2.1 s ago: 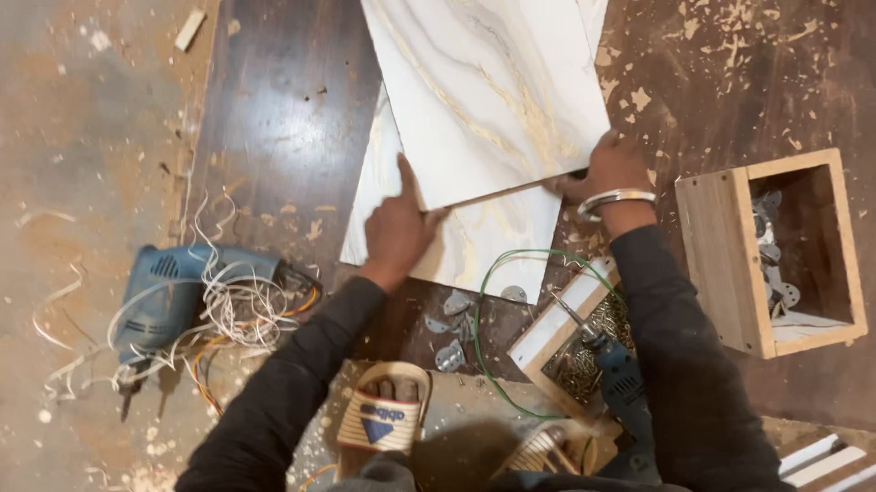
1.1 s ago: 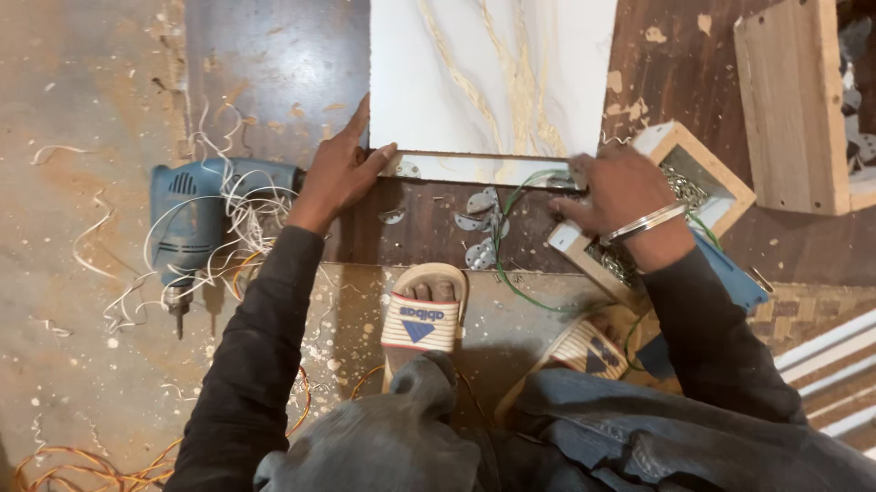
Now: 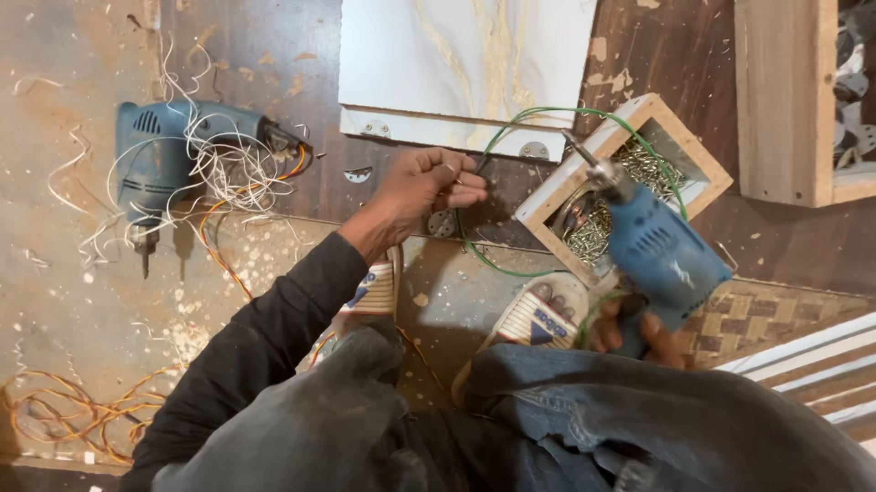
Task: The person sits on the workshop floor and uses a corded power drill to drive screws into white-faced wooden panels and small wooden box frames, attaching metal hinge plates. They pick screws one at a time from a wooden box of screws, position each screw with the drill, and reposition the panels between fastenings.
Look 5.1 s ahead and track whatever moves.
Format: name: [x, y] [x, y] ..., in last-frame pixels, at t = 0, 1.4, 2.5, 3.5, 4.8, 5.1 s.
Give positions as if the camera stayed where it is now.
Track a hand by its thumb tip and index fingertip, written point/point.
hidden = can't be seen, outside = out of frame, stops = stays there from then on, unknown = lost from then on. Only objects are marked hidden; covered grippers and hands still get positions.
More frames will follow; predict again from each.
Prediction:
blue drill with green cord: [660, 257] [546, 257] [586, 257] [691, 245] [668, 193] [655, 166]
half-round metal hinge plate: hidden hidden [434, 167] hidden [538, 118] [537, 118]
left hand: [452, 163]/[464, 170] [422, 137]/[433, 148] [413, 188]/[415, 164] [528, 165]/[519, 158] [528, 127]/[519, 119] [529, 128]/[519, 120]
right hand: [654, 313]/[616, 304] [525, 294]/[537, 271] [566, 296]/[581, 262] [657, 287]/[678, 262] [659, 233]/[696, 188] [656, 216]/[707, 143]

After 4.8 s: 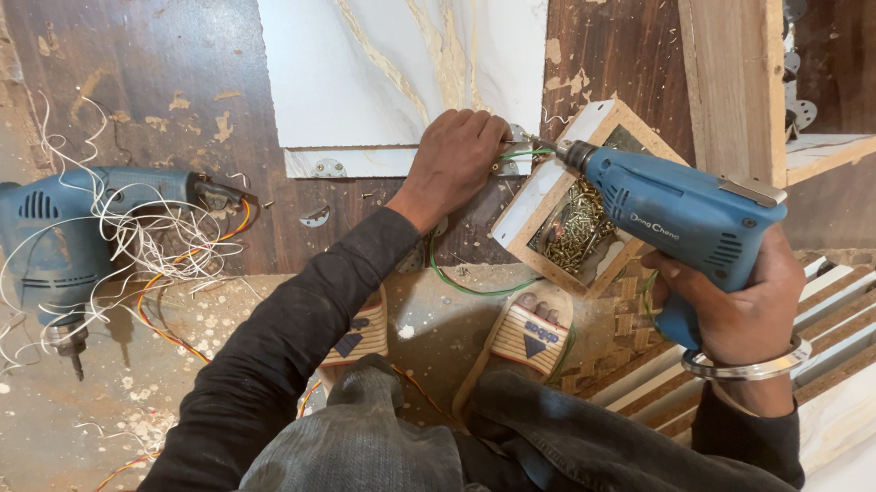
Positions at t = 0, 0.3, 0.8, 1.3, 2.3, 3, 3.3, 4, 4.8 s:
blue drill with green cord: [677, 216] [670, 197] [667, 174] [684, 174] [641, 154] [608, 167] [632, 147] [766, 257] [638, 256]
left hand: [507, 145]/[496, 137] [507, 146]/[496, 138] [498, 143]/[492, 139] [497, 144]/[492, 139] [492, 140]/[490, 137] [489, 141]/[485, 140] [492, 138]/[483, 140] [497, 152]/[482, 146] [467, 131]/[474, 143]
right hand: [670, 253]/[699, 204] [669, 240]/[713, 166] [673, 224]/[713, 135] [705, 232]/[724, 148] [679, 202]/[681, 86] [649, 203]/[625, 105] [668, 195]/[665, 96] [750, 321]/[741, 300] [629, 302]/[663, 257]

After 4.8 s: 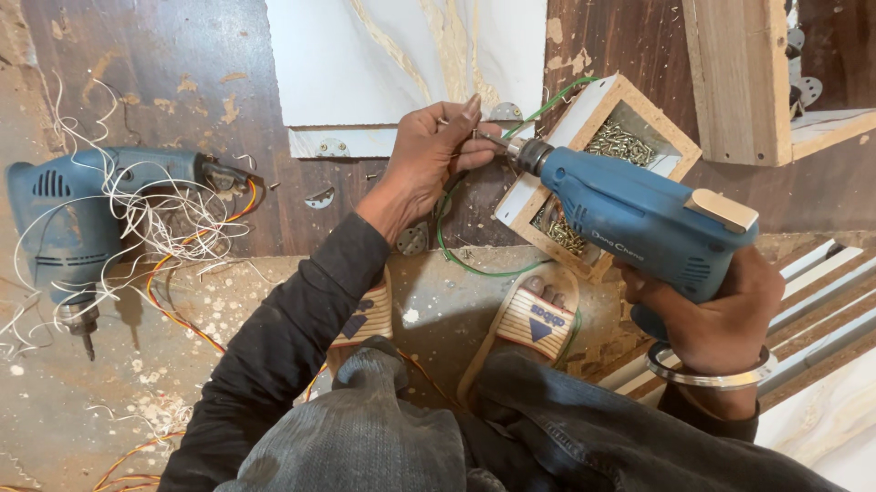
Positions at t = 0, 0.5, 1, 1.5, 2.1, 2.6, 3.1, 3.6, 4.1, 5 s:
blue drill with green cord: [643, 221] [630, 218] [651, 190] [641, 156] [597, 113] [600, 110] [578, 171] [574, 180] [601, 179] [477, 123]
left hand: [471, 104]/[478, 118] [468, 100]/[476, 121] [488, 116]/[508, 110] [482, 121]/[510, 105] [440, 94]/[452, 83] [442, 110]/[458, 107] [403, 105]/[422, 106] [397, 96]/[418, 108] [426, 168]/[420, 166] [315, 117]/[304, 105]
right hand: [635, 268]/[669, 221] [622, 263]/[649, 219] [649, 229]/[684, 180] [640, 184]/[679, 112] [641, 170]/[632, 52] [645, 158]/[625, 63] [591, 229]/[613, 162] [579, 231]/[608, 170] [582, 219]/[597, 191] [490, 173]/[510, 100]

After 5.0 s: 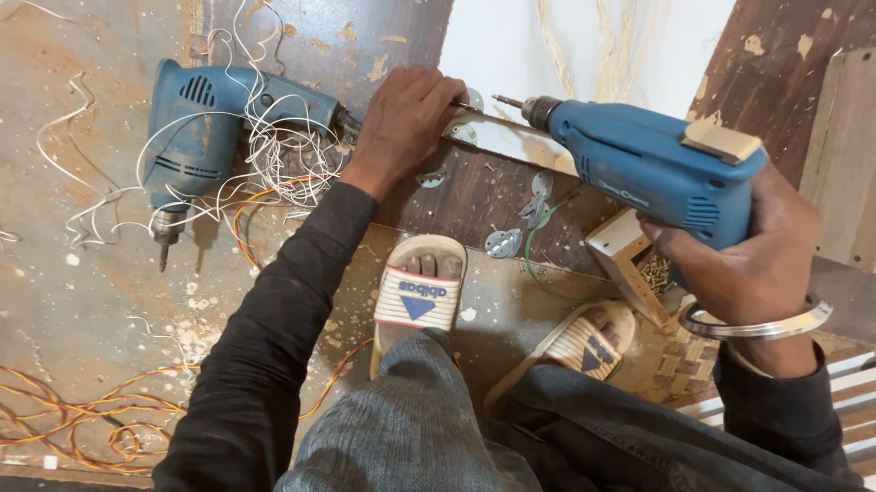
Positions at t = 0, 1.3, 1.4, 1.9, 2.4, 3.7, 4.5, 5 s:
blue drill with green cord: [654, 167] [558, 113] [553, 118] [653, 109] [626, 153] [588, 136] [531, 82] [539, 121]
left hand: [458, 108]/[455, 94] [458, 108]/[455, 92] [459, 106]/[454, 91] [403, 48]/[409, 61] [429, 69]/[441, 83] [437, 85]/[468, 87] [451, 103]/[449, 64] [449, 107]/[450, 74]
right hand: [653, 217]/[697, 156] [621, 155]/[598, 45] [618, 153]/[590, 49] [666, 171]/[701, 51] [625, 216]/[668, 128] [607, 190]/[621, 96] [590, 124]/[569, 12] [585, 129]/[546, 57]

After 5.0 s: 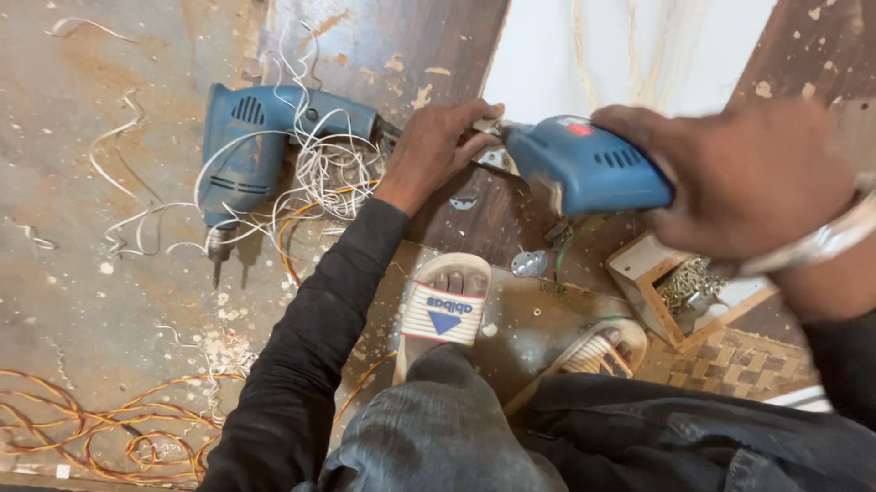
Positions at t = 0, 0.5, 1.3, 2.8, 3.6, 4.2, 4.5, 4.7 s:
white marble-patterned panel: [627, 61] [627, 61] [706, 69] outside outside outside outside outside
blue drill with green cord: [586, 164] [781, 301] [765, 341] stops
half-round metal hinge plate: hidden [660, 184] [771, 204] hidden hidden hidden hidden hidden
half-round metal hinge plate: [489, 126] [489, 126] [556, 159] outside outside outside stops
left hand: [493, 142]/[495, 112] [495, 152]/[488, 131] [582, 179]/[563, 170] outside outside outside outside outside
right hand: [635, 178]/[603, 113] [748, 353]/[767, 322] [831, 314]/outside outside outside outside outside outside

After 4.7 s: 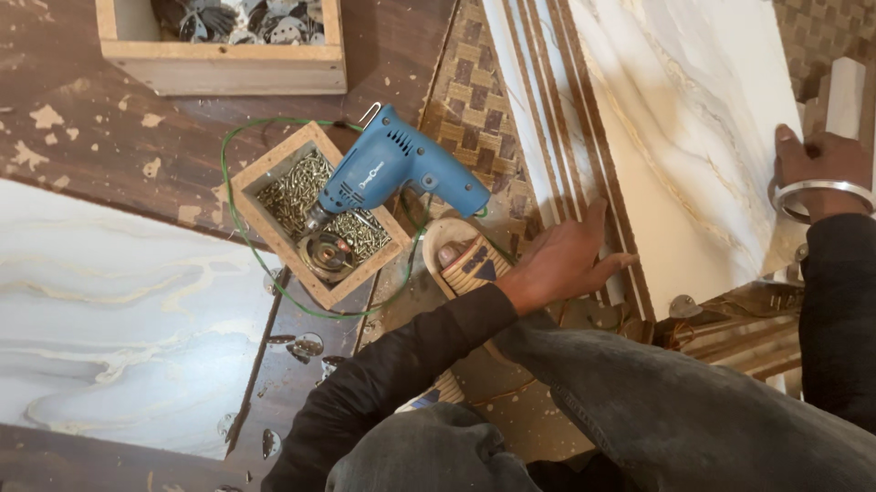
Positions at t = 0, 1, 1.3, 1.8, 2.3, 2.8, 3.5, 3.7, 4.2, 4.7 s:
blue drill with green cord: [379, 167] [384, 142] [365, 160] [287, 265] [340, 223] [355, 200] [356, 199] [352, 198] [334, 217] [334, 217]
left hand: [629, 261]/[599, 205] [209, 310]/[219, 288] [215, 305]/[253, 303] [213, 332]/[219, 312] [244, 306]/[259, 292] [250, 284]/[256, 270] [249, 278]/[262, 270] [252, 276]/[266, 270] [241, 304]/[264, 291] [229, 403]/[207, 410]
right hand: [773, 122]/[796, 153] [403, 148]/[393, 107] [400, 169]/[378, 134] [327, 267]/[284, 213] [374, 216]/[358, 186] [377, 193]/[379, 162] [373, 189]/[395, 161] [374, 188]/[396, 160] [338, 150]/[370, 124] [217, 232]/[221, 197]

